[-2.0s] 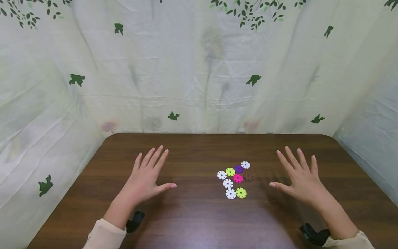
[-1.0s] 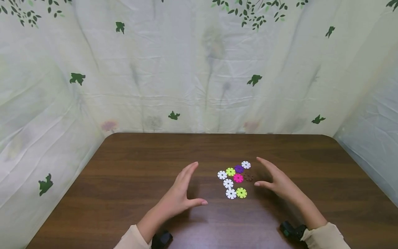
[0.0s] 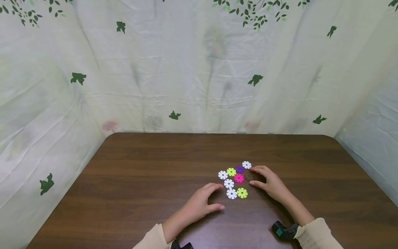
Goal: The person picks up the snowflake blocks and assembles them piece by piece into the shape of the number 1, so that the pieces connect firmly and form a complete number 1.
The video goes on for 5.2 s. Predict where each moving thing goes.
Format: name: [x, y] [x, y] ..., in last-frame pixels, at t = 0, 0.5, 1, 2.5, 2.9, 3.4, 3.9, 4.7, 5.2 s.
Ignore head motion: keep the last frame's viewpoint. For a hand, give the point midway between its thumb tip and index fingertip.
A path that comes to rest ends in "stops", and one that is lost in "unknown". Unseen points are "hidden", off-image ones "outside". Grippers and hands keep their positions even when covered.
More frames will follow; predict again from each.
white snowflake block: [232, 194] [232, 194] [232, 194] [224, 168] [226, 171] [226, 171] [226, 171] [224, 169] [221, 173]
brown snowflake block: [249, 177] [249, 177] [248, 176] [239, 166] [236, 168] [235, 170] [234, 170] [234, 168] [230, 172]
left hand: [218, 196] [224, 196] [227, 194] [219, 170] [220, 172] [222, 173] [222, 173] [220, 169] [225, 173]
right hand: [243, 175] [243, 175] [241, 175] [234, 167] [232, 169] [231, 171] [230, 171] [231, 168] [227, 171]

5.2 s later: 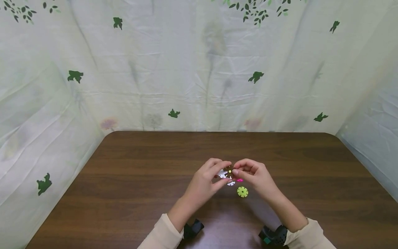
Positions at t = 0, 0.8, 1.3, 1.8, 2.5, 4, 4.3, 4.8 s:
white snowflake block: [221, 173] [215, 168] [214, 167] [214, 167] [215, 169] [218, 175] [217, 173] [216, 172]
brown snowflake block: [230, 172] [223, 166] [222, 165] [222, 165] [223, 166] [225, 174] stops
pink snowflake block: [239, 179] [239, 179] [239, 179] [241, 179] [241, 166] [233, 172] stops
left hand: [225, 173] [218, 167] [217, 166] [217, 167] [218, 168] [221, 176] [221, 175] [222, 171]
right hand: [227, 171] [235, 171] [232, 177] [234, 178] [235, 166] [229, 174] [228, 173] [230, 170]

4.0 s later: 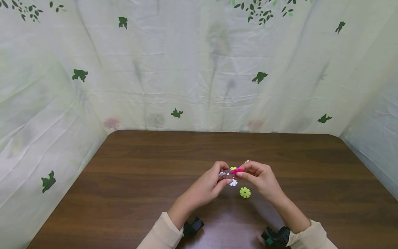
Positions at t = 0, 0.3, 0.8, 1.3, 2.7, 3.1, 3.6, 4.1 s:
white snowflake block: [221, 175] [221, 173] [219, 172] [216, 178] [212, 175] stops
brown snowflake block: [228, 174] [227, 173] [227, 171] [223, 176] [219, 173] stops
pink snowflake block: [237, 172] [237, 171] [237, 170] [233, 173] [228, 170] stops
yellow-green snowflake block: [245, 193] [245, 193] [245, 193] [245, 193] [245, 193] [246, 193] [245, 178] [239, 166]
right hand: [232, 174] [231, 173] [233, 170] [229, 172] [237, 191] [237, 192] [238, 176] [236, 166]

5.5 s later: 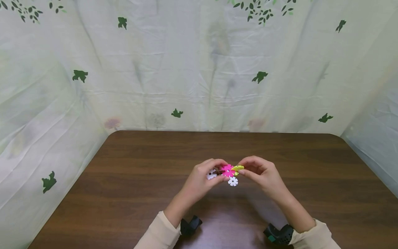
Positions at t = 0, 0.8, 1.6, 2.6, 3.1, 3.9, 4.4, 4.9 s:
brown snowflake block: [219, 172] [214, 178] [209, 175] stops
pink snowflake block: [228, 171] [222, 175] [217, 172] stops
yellow-green snowflake block: [238, 168] [231, 172] [226, 169] stops
white snowflake block: [250, 164] [250, 164] [250, 164] [250, 164] [252, 166] [246, 158] [238, 165] [235, 167]
right hand: [234, 169] [229, 172] [243, 157] [244, 163] [245, 164] [241, 157] [234, 165] [231, 167]

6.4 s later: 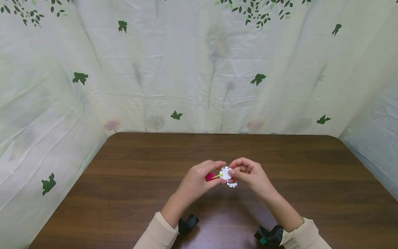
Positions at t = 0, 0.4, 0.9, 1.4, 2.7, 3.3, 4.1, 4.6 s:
purple snowflake block: [242, 170] [242, 170] [242, 170] [242, 170] [243, 161] [235, 166] [232, 168] [231, 169]
right hand: [223, 170] [228, 165] [236, 163] [235, 169] [238, 161] [231, 166] [226, 169] [229, 169]

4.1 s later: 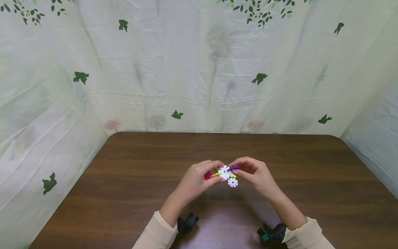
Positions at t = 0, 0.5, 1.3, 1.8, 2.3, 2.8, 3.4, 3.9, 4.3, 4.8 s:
yellow-green snowflake block: [215, 175] [215, 173] [211, 177] [205, 173] [202, 171] [202, 170] [202, 171] [204, 172] [207, 174] [209, 176]
white snowflake block: [225, 172] [224, 173] [218, 177] [213, 172] [210, 169] [210, 169] [210, 169] [212, 171] [215, 174] [216, 176]
purple snowflake block: [233, 168] [232, 169] [226, 174] [220, 169] [218, 166] [217, 165] [217, 166] [219, 168] [223, 171] [224, 174]
white snowflake block: [233, 183] [233, 183] [233, 183] [233, 183] [233, 183] [234, 184] [235, 181] [237, 167] [235, 169] [234, 171]
left hand: [219, 174] [218, 172] [221, 175] [215, 170] [211, 167] [211, 167] [211, 167] [213, 169] [216, 172] [218, 175]
right hand: [227, 169] [230, 169] [224, 172] [226, 169] [226, 178] [227, 184] [228, 179] [233, 167] [231, 168] [230, 172]

